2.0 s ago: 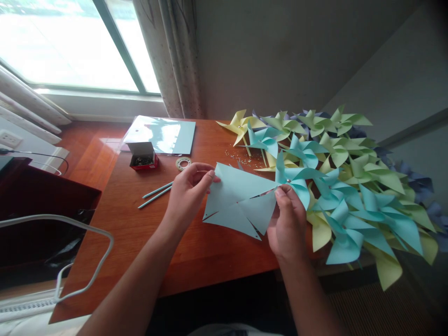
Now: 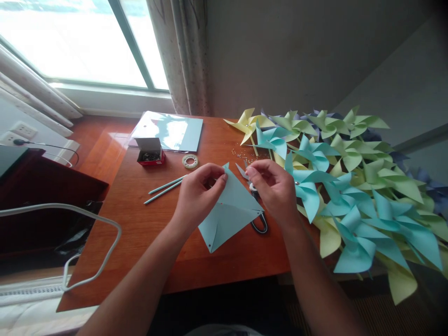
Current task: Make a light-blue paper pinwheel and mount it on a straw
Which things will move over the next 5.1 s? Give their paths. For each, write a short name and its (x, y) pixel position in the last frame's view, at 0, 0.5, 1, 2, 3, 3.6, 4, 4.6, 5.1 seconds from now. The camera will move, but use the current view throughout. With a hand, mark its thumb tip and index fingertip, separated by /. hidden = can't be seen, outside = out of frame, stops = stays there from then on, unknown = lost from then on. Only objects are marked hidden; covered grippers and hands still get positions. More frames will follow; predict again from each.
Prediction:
light-blue paper square with diagonal cuts: (225, 207) (227, 212) (224, 217) (223, 215) stops
left hand: (229, 178)/(226, 179) (235, 185)/(237, 189) (238, 183)/(235, 184) (237, 185)/(235, 182) (235, 179)/(233, 179) (239, 185)/(235, 183) (240, 186)/(236, 183) (238, 184)/(235, 184) (236, 183)/(234, 184)
right hand: (249, 169)/(247, 173) (238, 177)/(236, 179) (239, 182)/(232, 182) (237, 184)/(231, 183) (243, 177)/(238, 176) (237, 180)/(237, 183) stops

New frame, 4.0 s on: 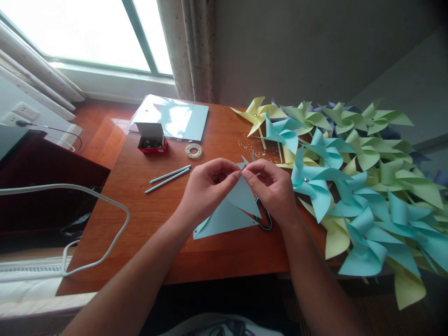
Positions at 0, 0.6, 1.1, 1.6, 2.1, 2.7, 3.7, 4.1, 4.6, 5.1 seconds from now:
left hand: (247, 179)/(243, 177) (245, 177)/(242, 177) (243, 175)/(240, 176) (238, 176)/(240, 178) (235, 177)/(238, 179) (238, 173)/(237, 175) (238, 170)/(238, 172) (242, 174)/(242, 177) (246, 176)/(243, 177) (250, 179)/(245, 176)
right hand: (244, 173)/(245, 177) (244, 174)/(243, 177) (245, 173)/(244, 177) (245, 175)/(244, 179) (245, 175)/(243, 180) (244, 173)/(242, 175) (245, 173)/(235, 172) (245, 171)/(243, 172) stops

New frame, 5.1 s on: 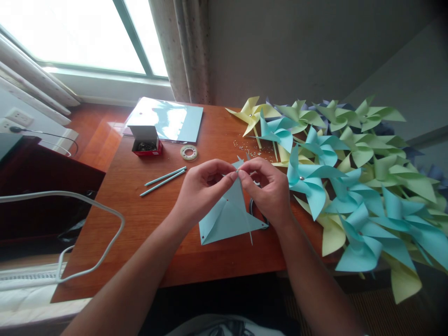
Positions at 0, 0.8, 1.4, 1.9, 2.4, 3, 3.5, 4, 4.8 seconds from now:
black-and-white handled scissors: (254, 192) (254, 192) (254, 192) (258, 186) (259, 182) (253, 191) stops
left hand: (244, 179)/(239, 177) (241, 176)/(238, 177) (240, 176)/(237, 177) (238, 176)/(236, 177) (237, 175)/(234, 176) (237, 176)/(237, 176) (237, 178)/(242, 174) (238, 179)/(244, 174) (234, 181)/(240, 179)
right hand: (241, 173)/(238, 175) (240, 172)/(239, 175) (247, 167)/(244, 168) (260, 207)/(269, 196) (264, 201)/(269, 187) (253, 212)/(258, 185) (259, 209)/(260, 183) (260, 209)/(262, 183) (263, 208)/(264, 182)

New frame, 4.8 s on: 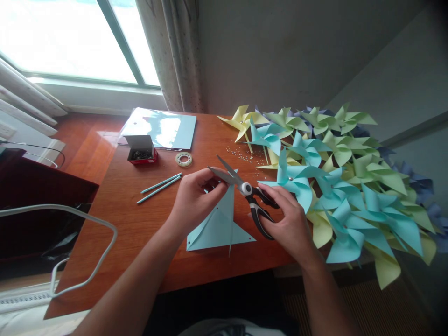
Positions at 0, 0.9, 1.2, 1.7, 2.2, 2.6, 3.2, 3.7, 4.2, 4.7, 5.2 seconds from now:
light-blue paper square with diagonal cuts: (218, 215) (219, 214) (218, 213) (219, 213) (219, 213) (220, 213) (219, 211) (219, 209) (218, 203) (222, 208) (219, 212)
black-and-white handled scissors: (249, 192) (261, 193) (255, 190) (253, 190) stops
left hand: (228, 184)/(233, 182) (234, 181)/(231, 178) (237, 185)/(229, 187) (236, 184)/(228, 186) (237, 185)/(229, 186) (237, 184)/(229, 186) (234, 182)/(227, 183) (228, 179)/(227, 180) (196, 159)/(198, 156) (225, 183)/(230, 178) (230, 180)/(228, 183)
right hand: (256, 208)/(256, 184) (254, 206)/(260, 186) (254, 205)/(259, 190) (258, 203)/(263, 192) (260, 209)/(263, 194) (258, 207)/(263, 191) (238, 190)/(235, 185) (230, 184)/(231, 184) (238, 178)/(240, 178) (234, 181)/(235, 181) (230, 184)/(232, 185)

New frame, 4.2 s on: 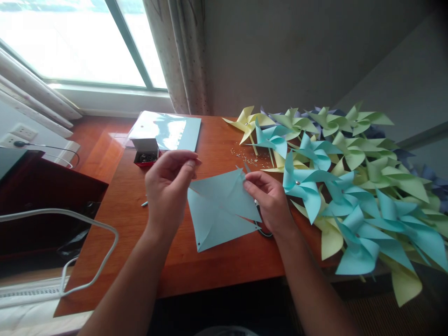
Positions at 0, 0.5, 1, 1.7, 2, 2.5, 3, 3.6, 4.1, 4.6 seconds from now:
light-blue paper square with diagonal cuts: (221, 207) (225, 213) (222, 218) (223, 220) (221, 223) (219, 223) (223, 211) (234, 199) stops
small red box of pins: (146, 154) (146, 154) (146, 154) (146, 154) (146, 154) (146, 154) (146, 154) (151, 151) (154, 149) (150, 153)
left hand: (200, 163)/(202, 160) (229, 187)/(234, 182) (234, 184)/(232, 187) (240, 186)/(234, 190) (238, 186)/(232, 191) (232, 184)/(231, 190) (203, 169)/(205, 170) unknown
right hand: (243, 183)/(244, 182) (238, 185)/(240, 186) (234, 189)/(236, 189) (233, 189)/(235, 192) (233, 190)/(234, 193) (230, 190)/(233, 192) (239, 182)/(242, 185) (257, 174)/(258, 176) stops

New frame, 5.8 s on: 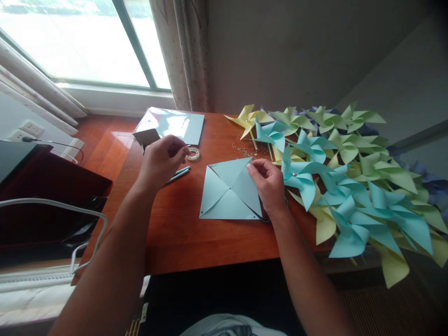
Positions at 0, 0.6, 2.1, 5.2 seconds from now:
right hand: (247, 165)/(249, 169) (246, 165)/(249, 169) (244, 165)/(246, 168) (244, 171)/(249, 158)

